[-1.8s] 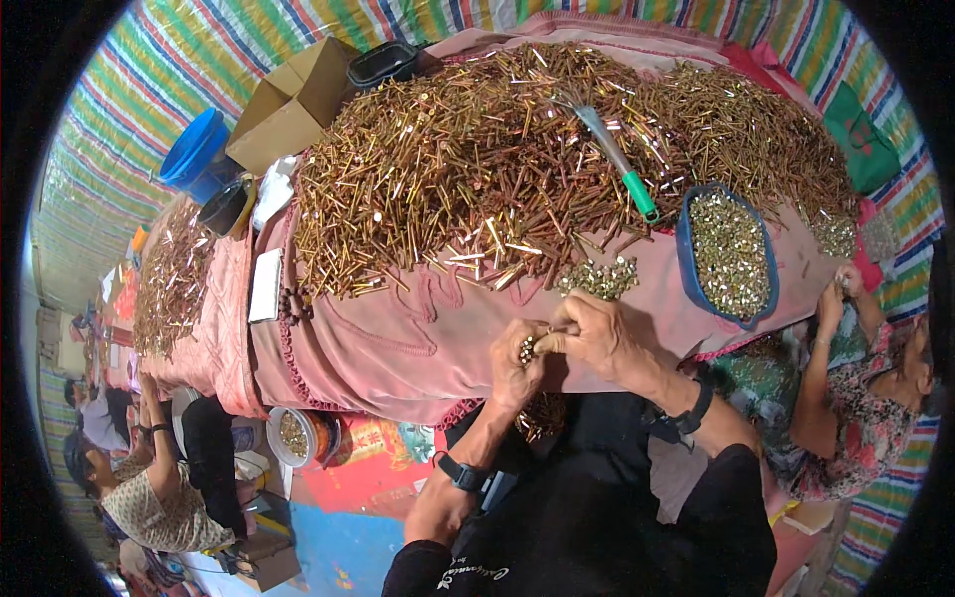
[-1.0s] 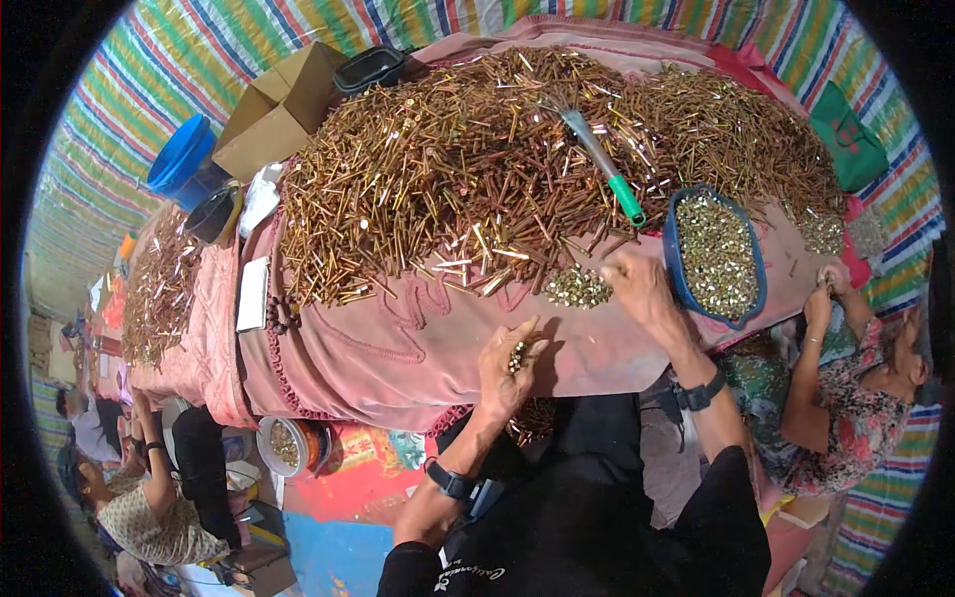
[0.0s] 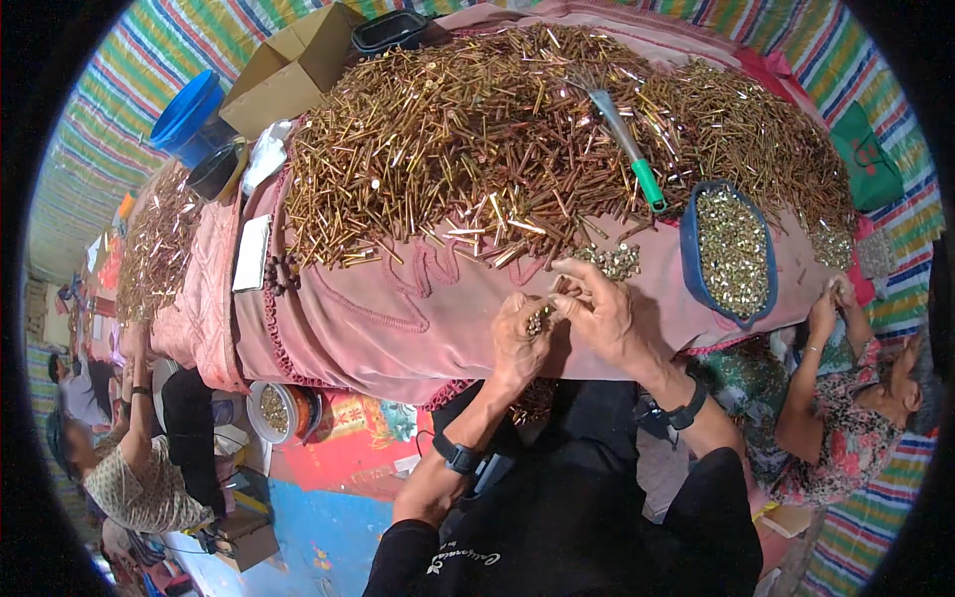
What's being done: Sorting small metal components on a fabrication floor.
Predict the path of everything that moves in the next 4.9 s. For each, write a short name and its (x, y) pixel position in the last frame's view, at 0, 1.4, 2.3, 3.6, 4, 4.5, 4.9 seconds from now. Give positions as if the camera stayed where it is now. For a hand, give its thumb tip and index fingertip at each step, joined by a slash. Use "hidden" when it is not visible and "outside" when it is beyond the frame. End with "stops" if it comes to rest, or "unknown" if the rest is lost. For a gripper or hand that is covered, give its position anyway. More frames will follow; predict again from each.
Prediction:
left hand: (558, 313)/(553, 298) (559, 313)/(560, 290) (549, 330)/(557, 300) (553, 326)/(551, 316) (548, 304)/(546, 292) stops
right hand: (557, 299)/(558, 268) (584, 289)/(572, 284) (566, 307)/(561, 295) (551, 314)/(564, 304) (565, 322)/(577, 331) (587, 229)/(592, 233) (542, 292)/(545, 265)

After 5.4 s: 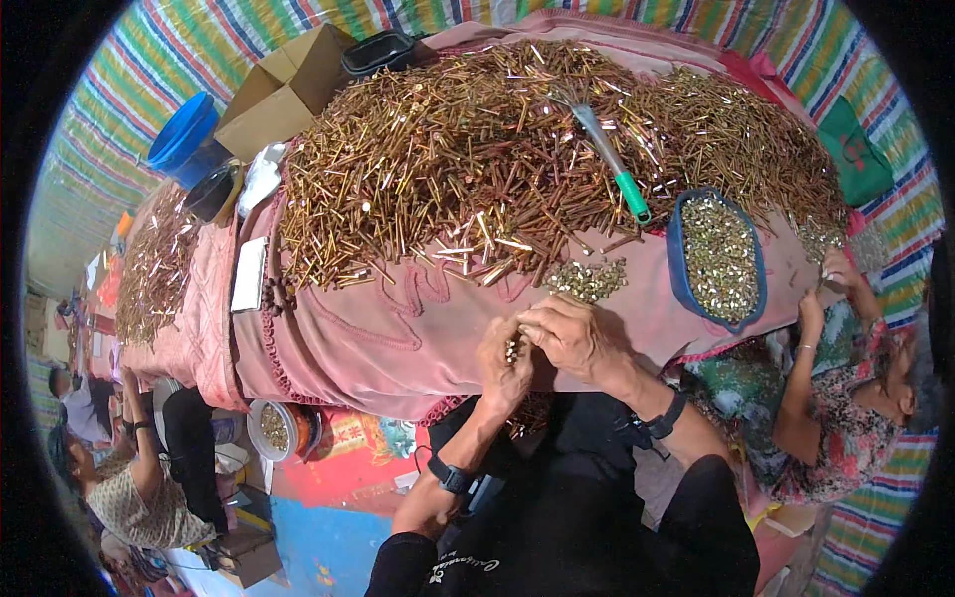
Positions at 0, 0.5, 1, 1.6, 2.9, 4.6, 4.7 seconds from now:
bunch of small brass tubes: (512, 349) (516, 351) (515, 350) (515, 353) (516, 348) (522, 325) (521, 327)
left hand: (523, 335)/(524, 319) (535, 332)/(530, 316) (536, 330)/(529, 317) (537, 331)/(531, 321) (526, 340)/(530, 329) (542, 312)/(535, 291) (543, 311)/(536, 289)
right hand: (532, 328)/(527, 317) (584, 252)/(604, 255) (595, 249)/(603, 252) (593, 268)/(585, 265) (540, 327)/(544, 318) (584, 255)/(573, 251) (583, 256)/(574, 251)

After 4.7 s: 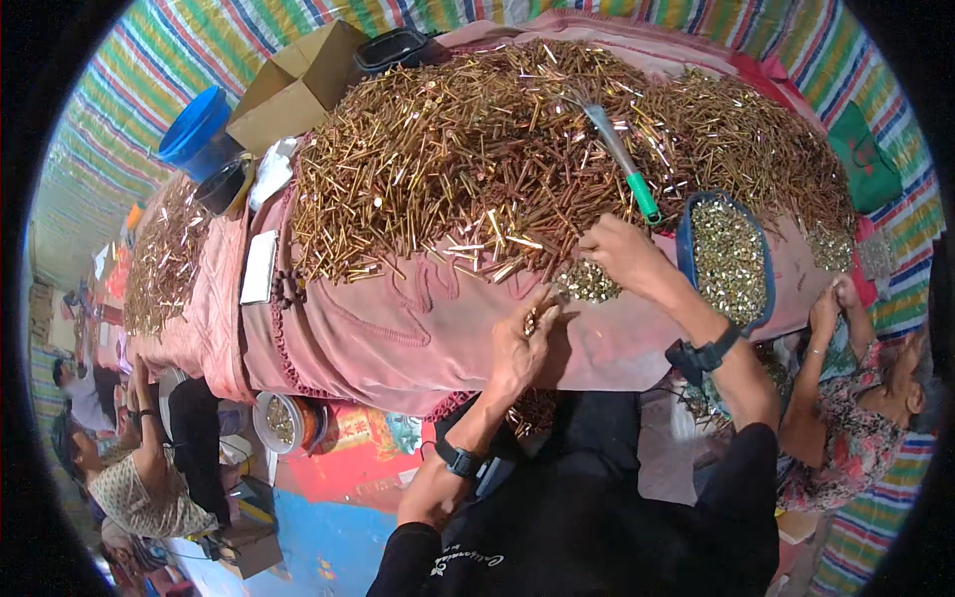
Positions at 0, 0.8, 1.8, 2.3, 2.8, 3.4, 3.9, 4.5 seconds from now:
bunch of small brass tubes: (531, 324) (536, 324) (525, 344) (522, 344) (526, 341) (529, 342) (531, 343) (522, 343)
left hand: (553, 309)/(547, 287) (547, 319)/(550, 294) (542, 322)/(537, 313) (540, 322)/(539, 315) (543, 319)/(541, 312) (543, 326)/(541, 316) (544, 329)/(543, 322) (539, 326)/(535, 323)
right hand: (594, 255)/(586, 250) (547, 309)/(540, 283) (625, 239)/(629, 239) (608, 249)/(621, 250) (566, 295)/(561, 296) (555, 320)/(546, 311) (549, 329)/(547, 307) (541, 324)/(557, 316)

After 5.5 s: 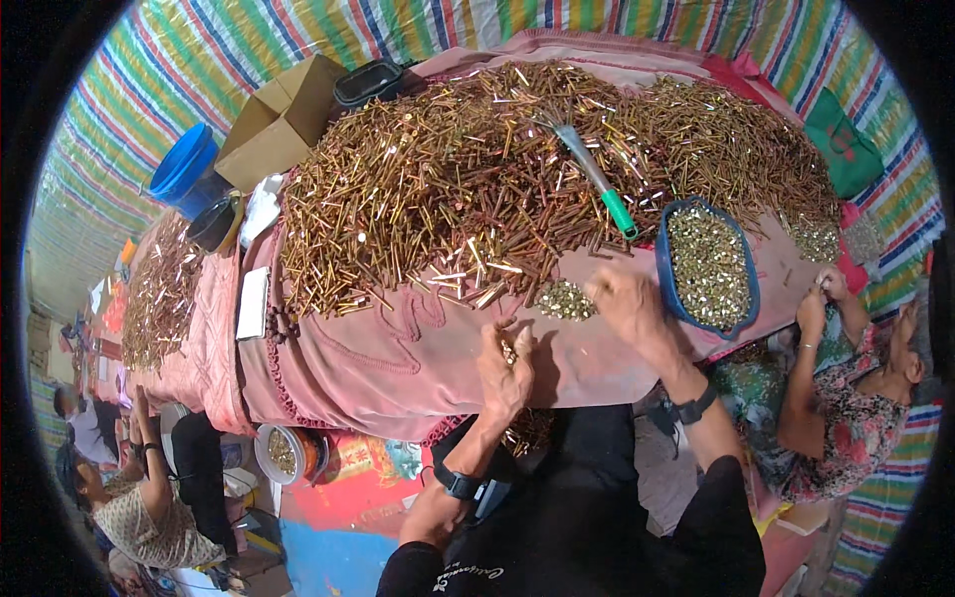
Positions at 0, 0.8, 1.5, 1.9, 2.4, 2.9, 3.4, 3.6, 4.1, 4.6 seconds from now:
left hand: (525, 332)/(513, 321) (535, 341)/(531, 322) (529, 356)/(534, 337) (527, 351)/(521, 344) (535, 348)/(530, 343) (535, 349)/(530, 337) (527, 356)/(528, 342) (525, 360)/(528, 348) stops
right hand: (583, 293)/(595, 293) (529, 333)/(525, 302) (531, 335)/(529, 309) (528, 342)/(523, 324) (593, 278)/(594, 275) (579, 275)/(583, 268) (539, 343)/(528, 334) (535, 348)/(525, 339) (528, 352)/(533, 336) (522, 353)/(535, 344)

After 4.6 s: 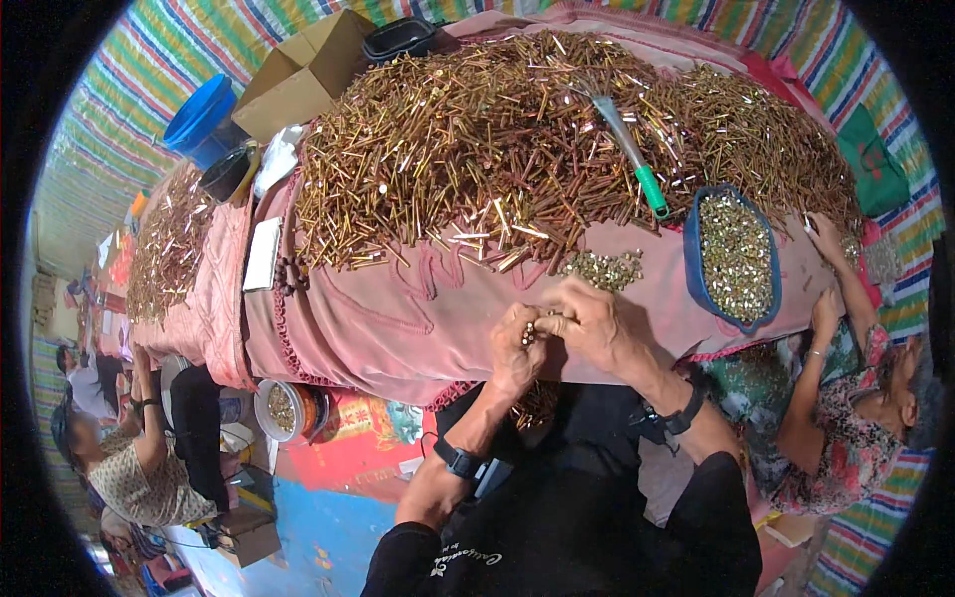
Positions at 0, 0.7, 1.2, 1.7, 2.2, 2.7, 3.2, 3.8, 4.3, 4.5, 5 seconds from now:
bunch of small brass tubes: (528, 333) (530, 331) (536, 322) (537, 322) (544, 319) (539, 322) (544, 318) (540, 330) stops
left hand: (541, 323)/(542, 318) (542, 311)/(533, 285) (553, 307)/(550, 282) (556, 309)/(555, 295) (554, 310)/(556, 293) (551, 315)/(553, 301) (555, 312)/(557, 297) (543, 323)/(549, 300) (551, 313)/(546, 291) (548, 314)/(542, 293) (550, 315)/(548, 299)
right hand: (541, 322)/(555, 313) (631, 256)/(637, 254) (640, 237)/(645, 233) (604, 243)/(608, 235) (567, 284)/(570, 243) (556, 296)/(554, 265) (562, 285)/(564, 260) (556, 301)/(550, 284) (625, 250)/(625, 246) (621, 247)/(628, 248) (609, 249)/(609, 243)

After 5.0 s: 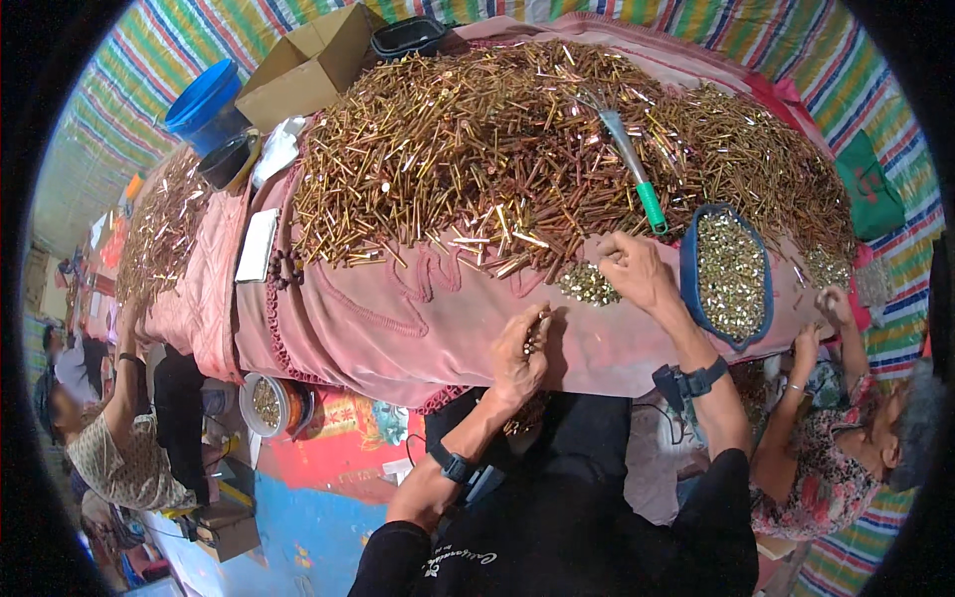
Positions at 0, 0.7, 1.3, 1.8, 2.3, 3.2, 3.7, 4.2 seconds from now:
left hand: (545, 324)/(543, 308) (535, 336)/(543, 317) (534, 331)/(542, 313) (534, 333)/(541, 320) (538, 324)/(539, 315) (544, 320)/(543, 301) (537, 326)/(545, 304) (529, 339)/(533, 296)
right hand: (606, 262)/(605, 255) (551, 317)/(545, 308) (548, 324)/(548, 309) (540, 328)/(549, 313) (555, 313)/(567, 310) (602, 248)/(608, 243) (546, 315)/(544, 288) (537, 330)/(529, 309)

